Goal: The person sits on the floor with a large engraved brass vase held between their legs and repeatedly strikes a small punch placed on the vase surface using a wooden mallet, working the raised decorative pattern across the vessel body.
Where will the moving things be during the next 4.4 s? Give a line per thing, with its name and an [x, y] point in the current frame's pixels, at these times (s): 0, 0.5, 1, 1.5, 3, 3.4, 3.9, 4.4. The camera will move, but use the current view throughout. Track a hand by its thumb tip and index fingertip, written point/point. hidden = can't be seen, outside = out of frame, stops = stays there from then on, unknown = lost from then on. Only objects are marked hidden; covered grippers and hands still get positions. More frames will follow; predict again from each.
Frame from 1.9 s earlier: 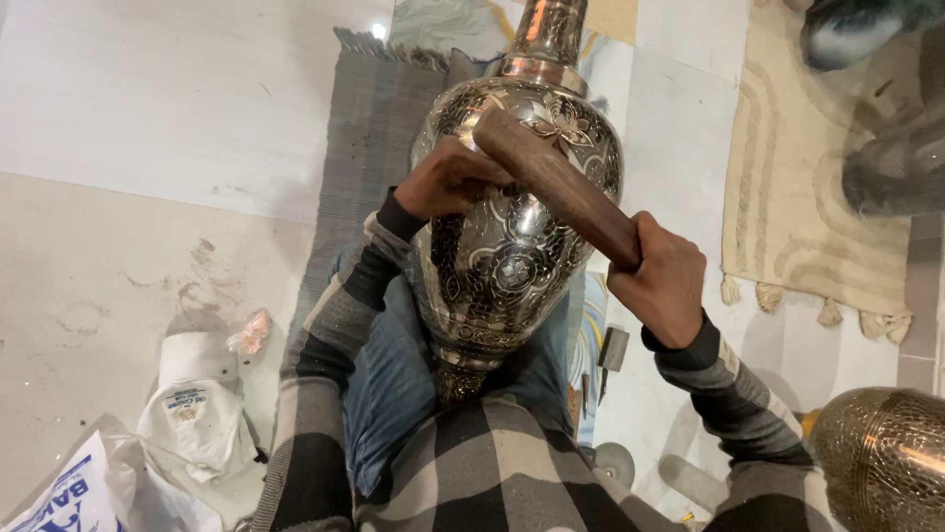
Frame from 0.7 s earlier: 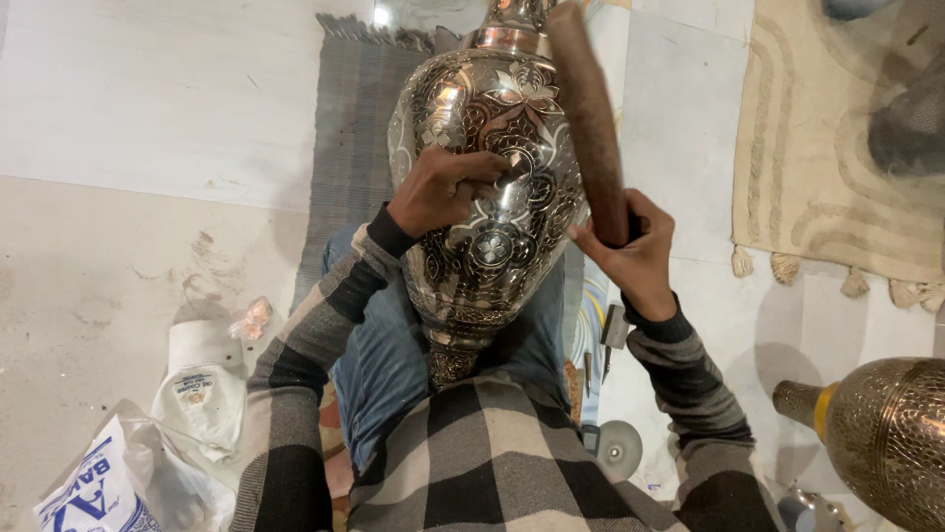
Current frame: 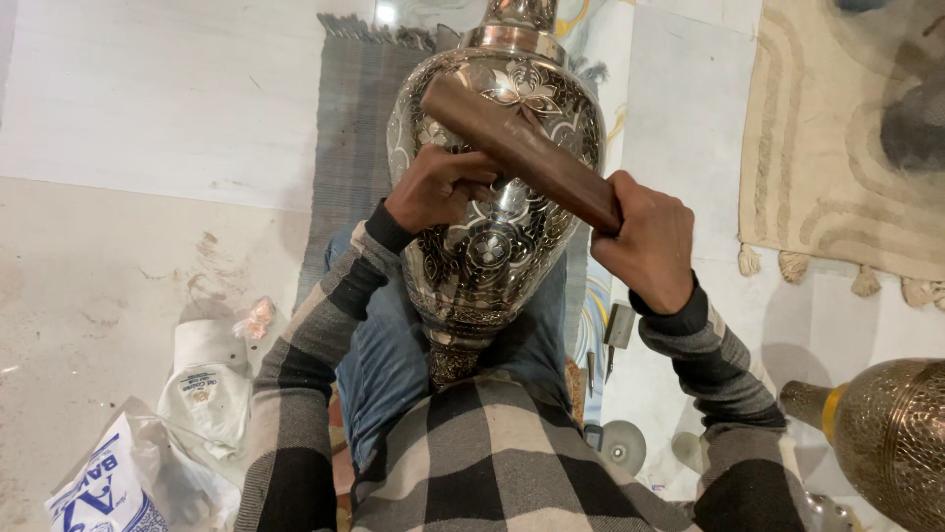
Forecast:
wooden mallet stick: [524, 152] [586, 128] [559, 163] [650, 191] [478, 95] [482, 107] [510, 73] [516, 82]
small metal punch: [507, 164] [510, 163] [509, 165] [514, 170] [476, 141] [478, 146] [481, 137] [488, 140]
left hand: [477, 181]/[508, 162] [484, 185]/[510, 166] [482, 176]/[512, 165] [491, 177]/[520, 172] [465, 149]/[480, 129] [461, 146]/[481, 123] [460, 157]/[486, 130] [468, 162]/[490, 129]
right hand: [593, 221]/[605, 202] [596, 223]/[609, 206] [587, 245]/[597, 225] [587, 257]/[601, 243] [573, 167]/[577, 121] [578, 173]/[587, 128] [576, 182]/[588, 140] [579, 192]/[590, 158]

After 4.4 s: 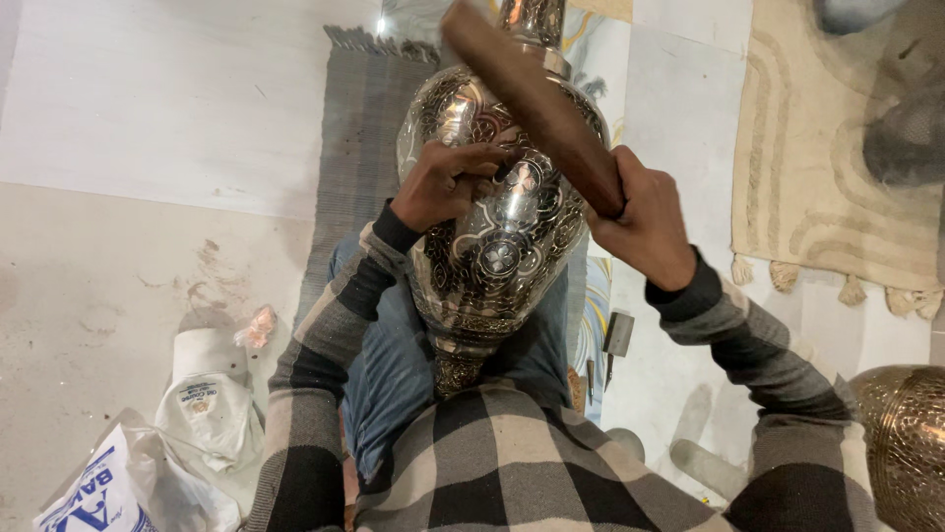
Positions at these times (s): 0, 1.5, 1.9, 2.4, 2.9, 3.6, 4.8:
wooden mallet stick: [537, 108] [552, 152] [610, 91] [505, 105] [510, 109] [549, 111] [619, 222]
left hand: [485, 182]/[508, 151] [483, 168]/[511, 161] [471, 167]/[491, 143] [469, 159]/[497, 136] [478, 156]/[500, 143] [478, 176]/[504, 144] [466, 170]/[513, 157]
right hand: [596, 213]/[607, 181] [595, 238]/[610, 218] [572, 206]/[593, 185] [583, 186]/[596, 152] [582, 197]/[594, 164] [587, 204]/[594, 183] [578, 269]/[594, 265]

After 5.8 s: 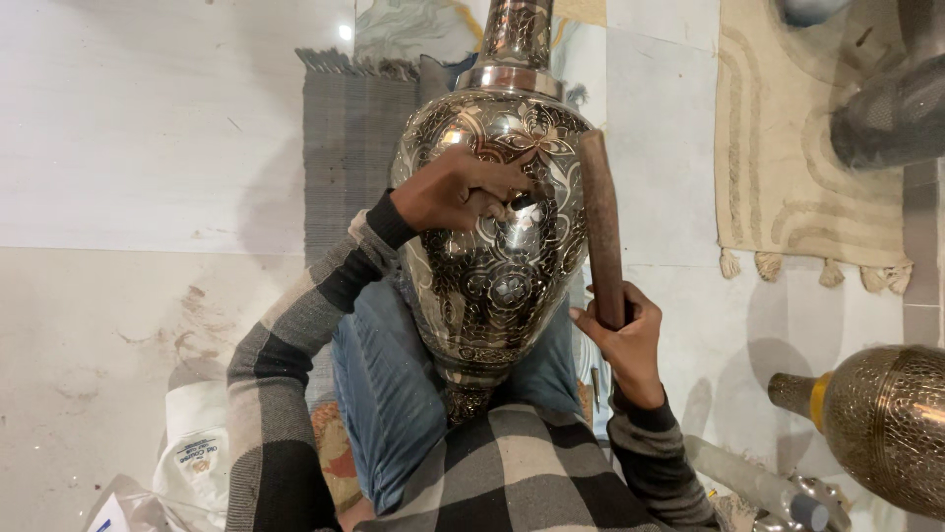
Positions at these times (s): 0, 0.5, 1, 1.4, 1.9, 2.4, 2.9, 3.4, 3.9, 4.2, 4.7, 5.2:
wooden mallet stick: [602, 231] [660, 148] [623, 148] [578, 166] [547, 183] [640, 138] [604, 157] [676, 131] [577, 154] [553, 159] [621, 130] [545, 173]
left hand: [481, 191]/[526, 186] [492, 199]/[527, 187] stops
right hand: [572, 314]/[590, 294] [601, 247]/[622, 229] [600, 253]/[616, 231] [592, 259]/[606, 236] [600, 254]/[614, 235] [598, 245]/[618, 232] [593, 240]/[612, 218] [599, 236]/[614, 214] stops

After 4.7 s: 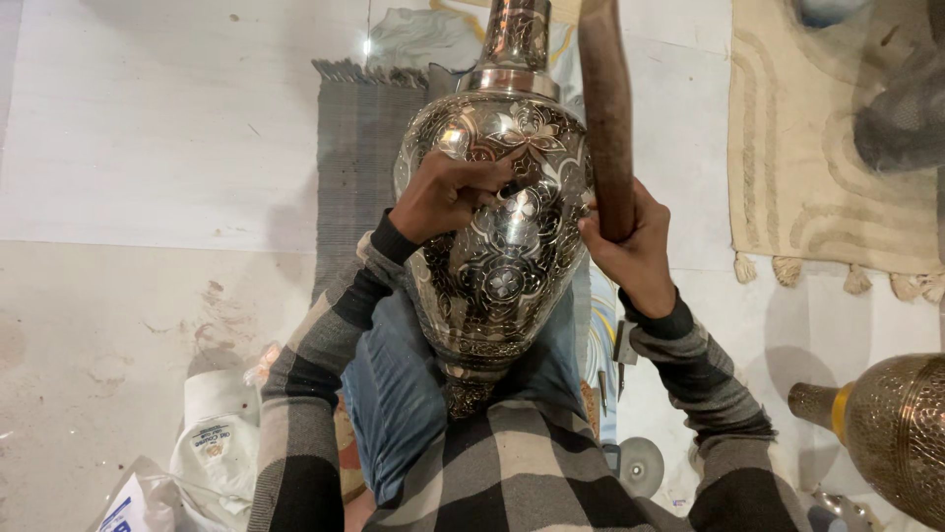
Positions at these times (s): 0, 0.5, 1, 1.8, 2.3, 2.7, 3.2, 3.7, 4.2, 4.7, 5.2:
wooden mallet stick: [608, 115] [536, 161] [624, 183] [615, 282] [621, 194] [609, 153] [589, 184] [573, 171] [554, 146] [570, 139] [568, 139]
small metal punch: [508, 188] [510, 189] [461, 142] [517, 190] [558, 203] [553, 201] [562, 215] [563, 209] [557, 201] [535, 200] [536, 206]
large engraved brass vase: [496, 225] [496, 225] [503, 224] [509, 229] [529, 233] stops
left hand: [481, 192]/[506, 169] [482, 192]/[513, 170] [473, 172]/[469, 136] [532, 209]/[531, 177] [552, 210]/[560, 187] [545, 212]/[556, 185] [549, 211]/[564, 195] [544, 225]/[552, 187] [549, 215]/[554, 181] [545, 203]/[548, 186] [537, 213]/[543, 189]
right hand: [586, 226]/[602, 206] [593, 224]/[606, 206] [571, 258]/[588, 245] [573, 348]/[584, 336] [656, 277]/[677, 247] [684, 239]/[708, 184] [674, 220]/[679, 176] [662, 209]/[670, 172] [659, 210]/[672, 159] [654, 225]/[664, 183] [656, 237]/[667, 185]

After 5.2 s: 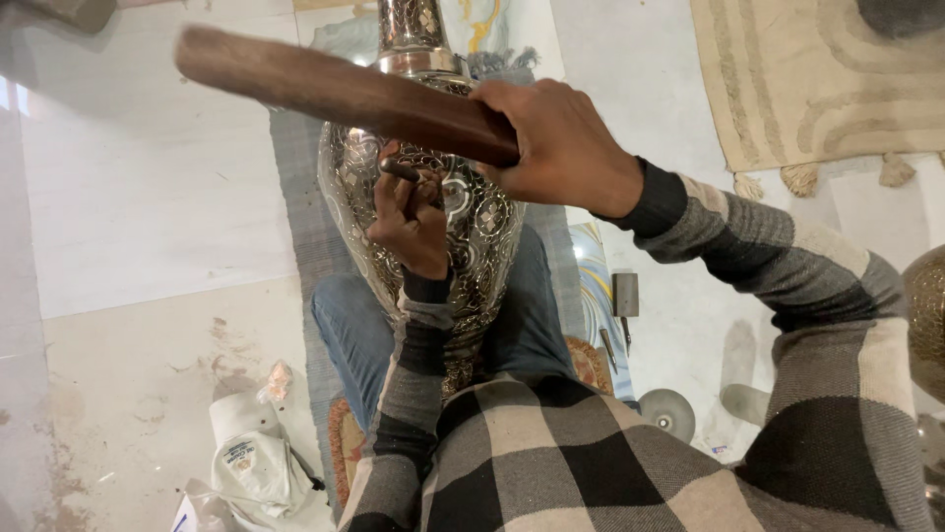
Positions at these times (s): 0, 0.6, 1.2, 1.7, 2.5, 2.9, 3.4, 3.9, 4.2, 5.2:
wooden mallet stick: [354, 96] [355, 144] [344, 136] [379, 134] [353, 93] [366, 107] [376, 94] [364, 70] [376, 47] [402, 97]
small metal punch: [402, 171] [411, 174] [415, 169] [417, 169] [413, 152] [416, 156] [420, 149] [422, 152] [424, 149] [430, 148]
left hand: [407, 179]/[400, 153] [406, 182]/[393, 147] [405, 186]/[392, 151] [411, 160]/[397, 133] [421, 155]/[407, 126] [421, 157]/[402, 125] [420, 158]/[419, 131] [413, 160]/[421, 127] [410, 165]/[422, 127] [411, 164]/[430, 127]
right hand: [491, 172]/[479, 116] [476, 156]/[461, 114] [469, 154]/[445, 101] [486, 152]/[465, 106] [492, 150]/[478, 85] [493, 158]/[475, 85] [499, 151]/[488, 98] [499, 151]/[484, 92] [501, 145]/[494, 89] [518, 164]/[509, 117]

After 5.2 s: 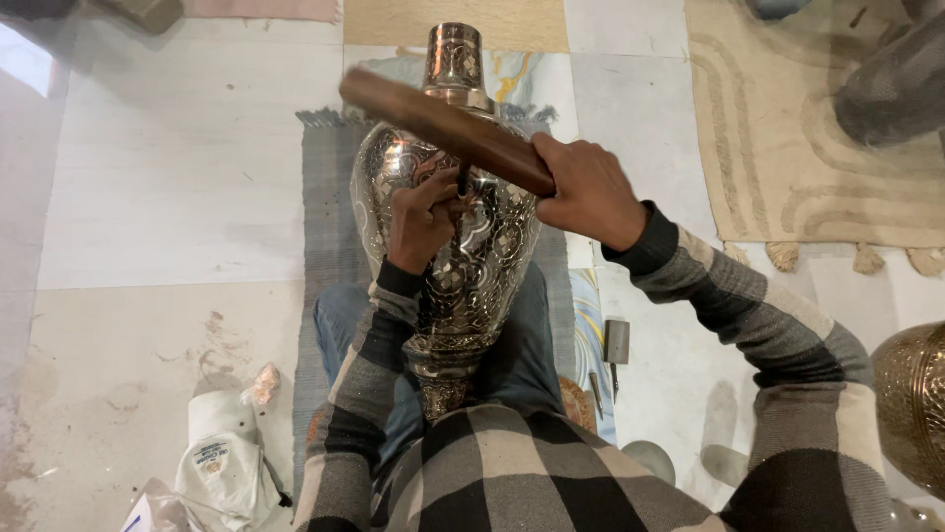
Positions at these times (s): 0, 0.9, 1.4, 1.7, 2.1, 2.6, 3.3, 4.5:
wooden mallet stick: [450, 132] [466, 147] [467, 128] [493, 103] [489, 133] [508, 132] [490, 152] [545, 162]
small metal punch: [464, 179] [467, 185] [469, 181] [471, 181] [471, 184] [473, 187] [473, 191] [480, 197]
left hand: [444, 190]/[467, 160] [447, 189]/[469, 177] [445, 192]/[474, 163] [452, 192]/[474, 166] [456, 192]/[478, 166] [456, 202]/[471, 176] [451, 199]/[470, 177] [450, 201]/[482, 186]
right hand: [542, 201]/[540, 160] [550, 208]/[546, 165] [547, 213]/[551, 180] [541, 208]/[550, 179] [548, 213]/[557, 187] [551, 229]/[564, 208] [537, 216]/[547, 193] [538, 251]/[552, 233]

